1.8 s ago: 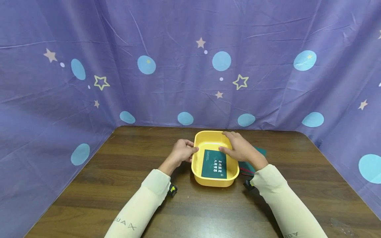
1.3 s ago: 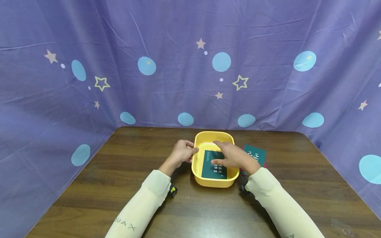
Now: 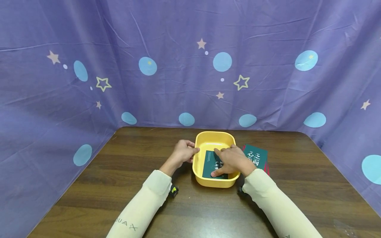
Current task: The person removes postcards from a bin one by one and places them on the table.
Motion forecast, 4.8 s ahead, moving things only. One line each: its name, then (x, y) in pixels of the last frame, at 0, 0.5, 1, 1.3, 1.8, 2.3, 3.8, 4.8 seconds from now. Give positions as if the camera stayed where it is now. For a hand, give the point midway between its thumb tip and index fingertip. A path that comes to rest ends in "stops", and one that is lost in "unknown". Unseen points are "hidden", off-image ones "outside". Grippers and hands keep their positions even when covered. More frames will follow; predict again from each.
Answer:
teal postcard with white lettering: (215, 165) (215, 165) (216, 165) (216, 164) (216, 164) (215, 160) (248, 134) (256, 155)
right hand: (209, 162) (209, 163) (210, 164) (209, 162) (208, 159) (208, 147) (255, 117) (255, 138)

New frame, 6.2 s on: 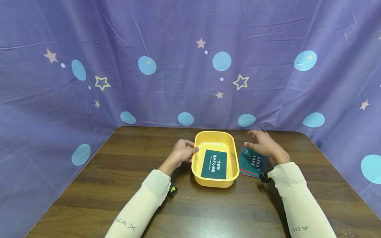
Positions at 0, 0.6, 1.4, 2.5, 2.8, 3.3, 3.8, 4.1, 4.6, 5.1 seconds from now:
teal postcard with white lettering: (214, 165) (214, 165) (214, 165) (215, 165) (216, 166) (216, 166) (215, 164) (215, 163) (216, 160) (219, 157)
right hand: (241, 138) (222, 137) (209, 153) (210, 161) (210, 163) (211, 164) (209, 161) (210, 156) (212, 148) (218, 142)

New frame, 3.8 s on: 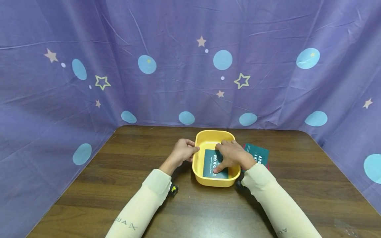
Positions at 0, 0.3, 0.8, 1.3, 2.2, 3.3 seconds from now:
teal postcard with white lettering: (215, 164) (215, 163) (217, 160) (220, 157) (245, 134) (255, 152)
right hand: (210, 160) (210, 156) (213, 148) (218, 142) (251, 116) (258, 136)

